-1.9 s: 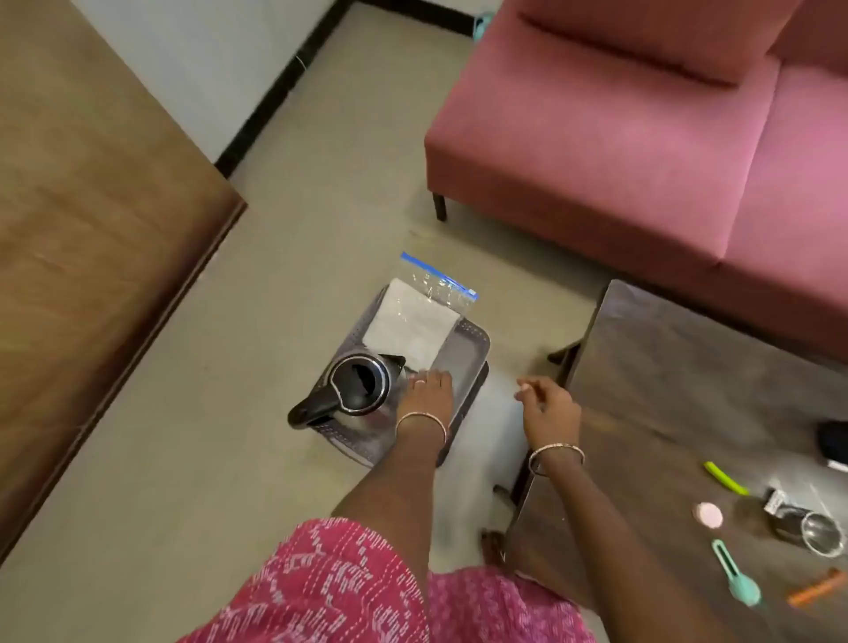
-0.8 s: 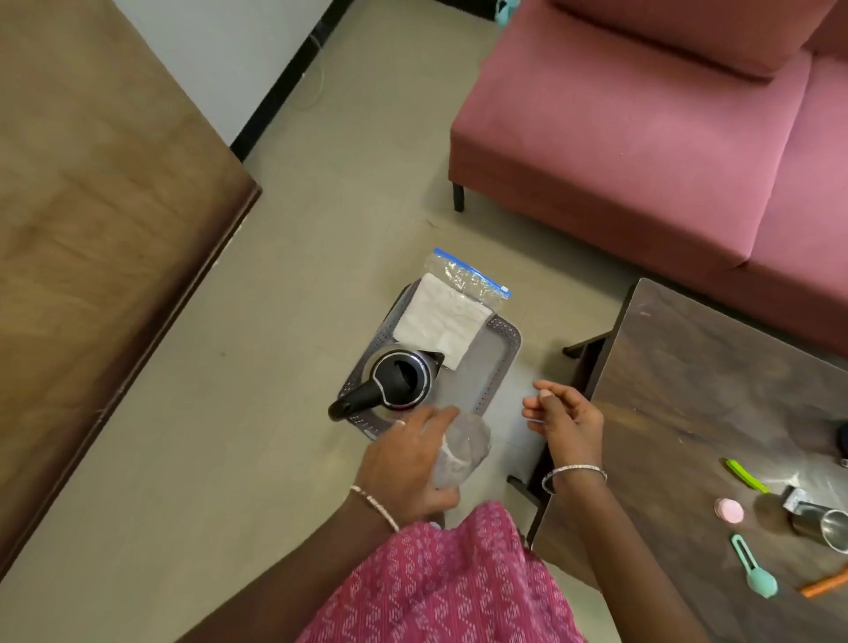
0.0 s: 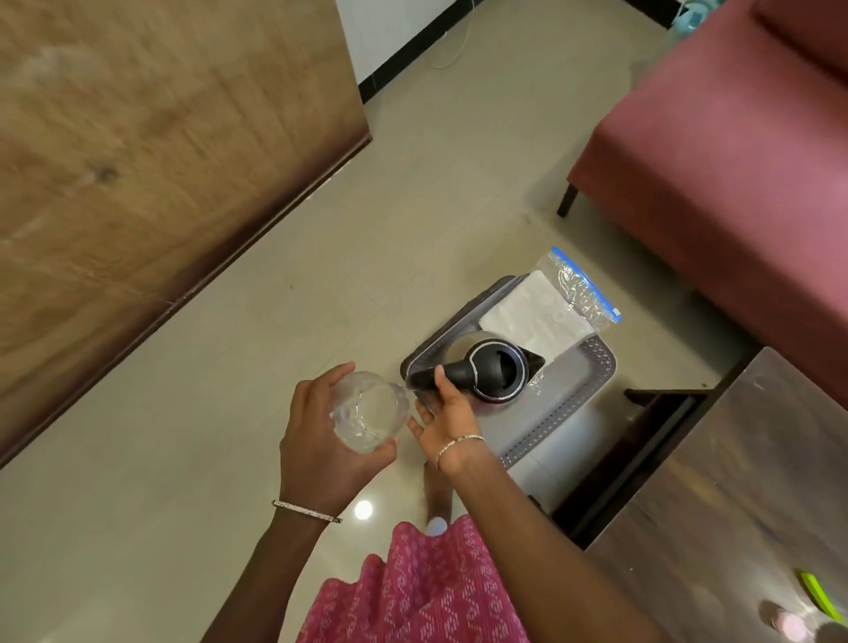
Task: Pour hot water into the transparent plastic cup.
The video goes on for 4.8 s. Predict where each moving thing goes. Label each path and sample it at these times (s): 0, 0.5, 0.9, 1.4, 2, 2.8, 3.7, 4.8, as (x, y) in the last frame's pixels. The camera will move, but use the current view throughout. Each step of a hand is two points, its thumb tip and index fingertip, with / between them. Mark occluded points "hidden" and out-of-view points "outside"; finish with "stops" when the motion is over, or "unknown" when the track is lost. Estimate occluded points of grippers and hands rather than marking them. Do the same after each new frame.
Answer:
transparent plastic cup: (367, 411) (396, 401) (430, 401) (474, 390) (616, 428) (642, 426) (636, 419) (622, 407)
steel electric kettle with black handle: (488, 371) (509, 379) (523, 384) (645, 450) outside outside outside outside
left hand: (392, 443)/(352, 367) (421, 438)/(387, 357) (451, 443)/(422, 356) (495, 437)/(460, 347) (625, 493)/(640, 384) (645, 488)/(676, 375) (643, 473)/(667, 374) (632, 460)/(639, 353)
right hand: (427, 369)/(417, 375) (467, 409)/(464, 412) (515, 409)/(515, 424) (714, 482)/(749, 511) outside outside outside outside

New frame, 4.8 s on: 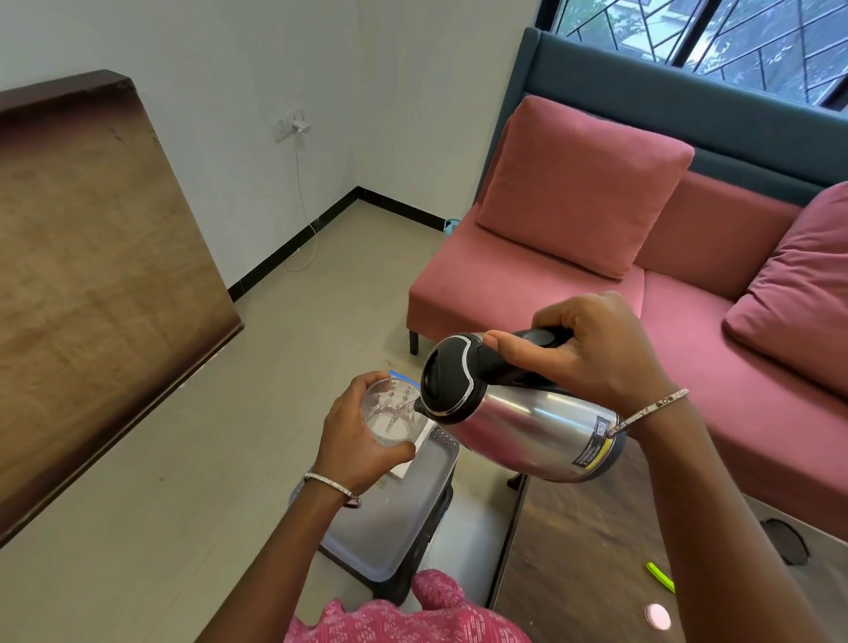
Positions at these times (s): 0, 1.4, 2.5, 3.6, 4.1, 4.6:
steel electric kettle with black handle: (519, 411) (509, 408) (501, 413) (502, 409) (499, 417) (501, 418)
right hand: (492, 335)/(562, 350) (478, 333)/(558, 344) (471, 336)/(549, 351) (469, 335)/(551, 345) (461, 344)/(550, 350) (461, 346)/(546, 354)

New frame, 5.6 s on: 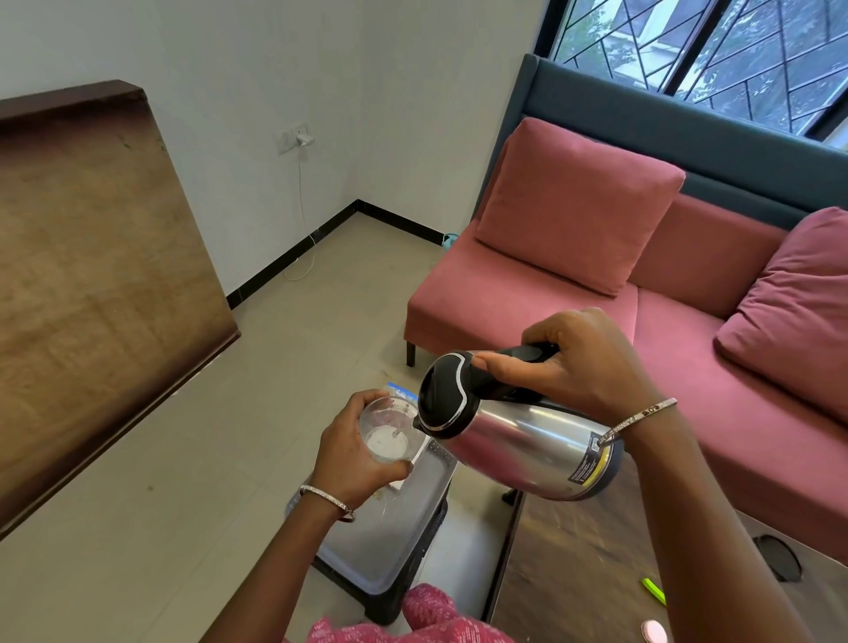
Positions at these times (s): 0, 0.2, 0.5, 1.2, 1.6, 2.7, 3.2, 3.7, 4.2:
transparent plastic cup: (391, 430) (391, 432) (393, 432) (397, 433) (398, 433) (396, 431) (389, 428) (330, 452) (278, 473)
steel electric kettle with black handle: (517, 428) (518, 429) (521, 430) (524, 429) (525, 429) (520, 426) (506, 430) (436, 449) (376, 469)
left hand: (412, 468)/(393, 398) (413, 468)/(393, 398) (413, 468)/(393, 398) (419, 470)/(400, 401) (418, 473)/(400, 402) (415, 469)/(396, 402) (411, 465)/(388, 397) (358, 489)/(325, 425) (311, 500)/(272, 448)
right hand: (480, 359)/(561, 367) (479, 362)/(560, 368) (483, 363)/(563, 369) (483, 365)/(564, 368) (484, 367)/(566, 367) (476, 366)/(555, 366) (482, 360)/(554, 370) (439, 406)/(477, 418) (374, 437)/(403, 456)

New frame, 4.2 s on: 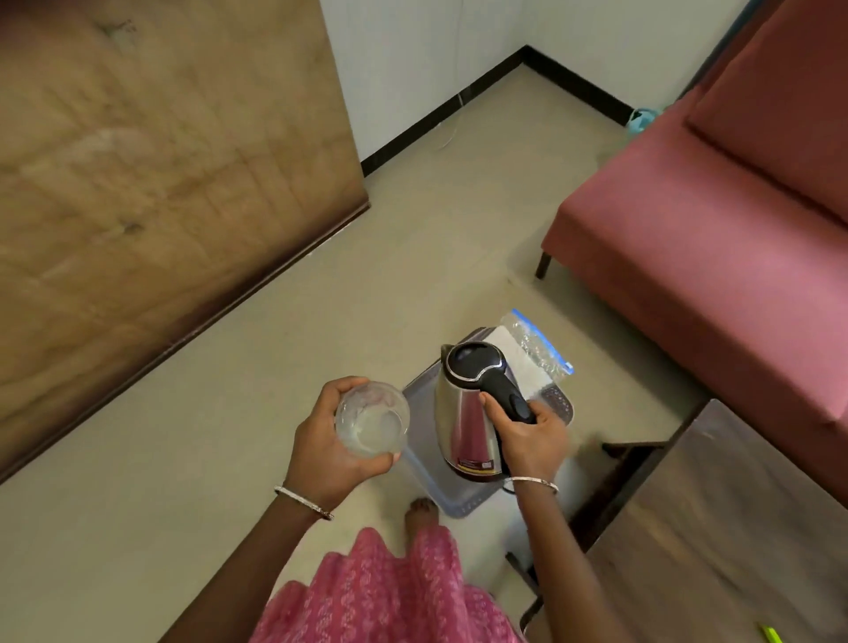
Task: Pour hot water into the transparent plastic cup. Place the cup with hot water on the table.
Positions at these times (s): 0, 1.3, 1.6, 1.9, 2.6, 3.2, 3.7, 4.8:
transparent plastic cup: (371, 419) (332, 436) (325, 449) (332, 451) outside outside hidden outside
steel electric kettle with black handle: (477, 412) (454, 410) (455, 410) (456, 409) (433, 399) stops
left hand: (401, 461)/(369, 388) (366, 472)/(328, 404) (357, 486)/(318, 417) (366, 491)/(326, 419) outside unknown
right hand: (485, 392)/(513, 424) (404, 408)/(410, 419) (395, 391)/(394, 411) (386, 408)/(380, 419) outside outside unknown

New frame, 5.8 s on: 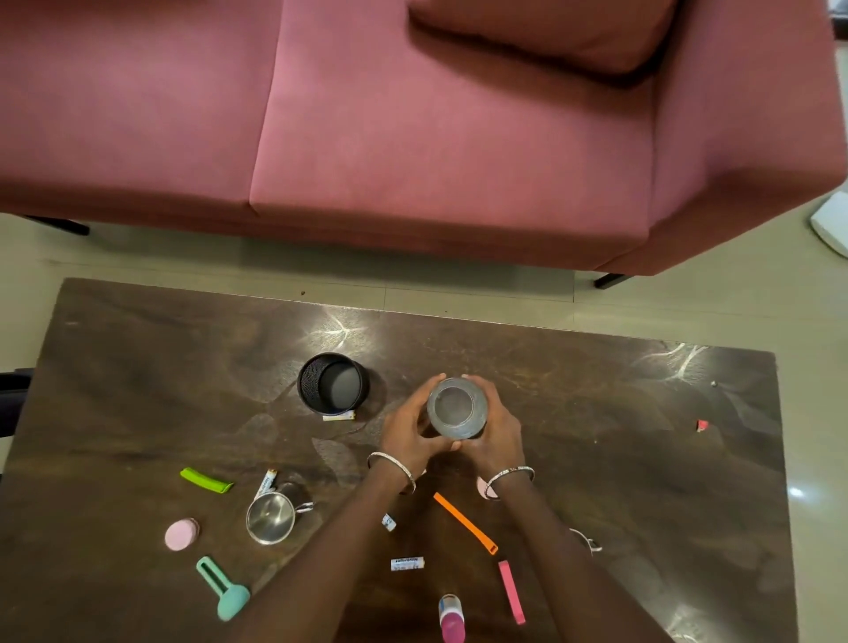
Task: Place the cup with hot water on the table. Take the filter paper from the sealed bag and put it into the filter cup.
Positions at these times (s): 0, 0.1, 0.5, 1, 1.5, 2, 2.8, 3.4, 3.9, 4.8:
left hand: (459, 450)/(442, 382) (461, 448)/(443, 382) (447, 453)/(424, 376) (338, 552)/(325, 514) outside outside outside outside outside outside
right hand: (440, 437)/(461, 383) (442, 439)/(460, 383) (448, 441)/(475, 386) (445, 528)/(440, 516) outside outside outside outside outside outside

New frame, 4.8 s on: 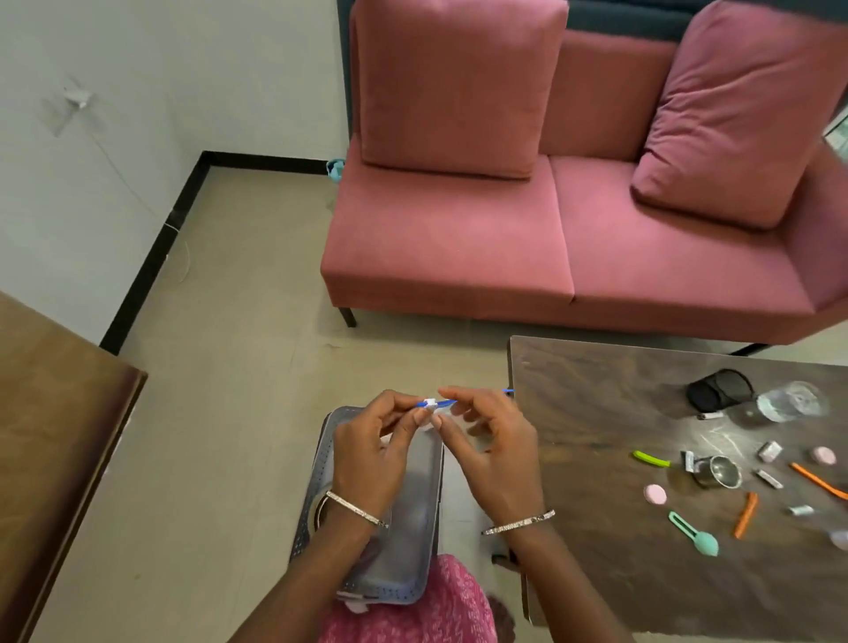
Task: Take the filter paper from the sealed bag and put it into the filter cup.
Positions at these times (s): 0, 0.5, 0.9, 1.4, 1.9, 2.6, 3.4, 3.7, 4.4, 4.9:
blue-zip clear bag of white filter papers: (444, 422) (639, 538) outside outside outside outside outside outside outside outside
left hand: (424, 409)/(426, 405) (651, 511)/(646, 518) outside outside outside outside outside outside outside outside
right hand: (436, 414)/(440, 392) (671, 511)/(668, 515) outside outside outside outside outside outside outside outside

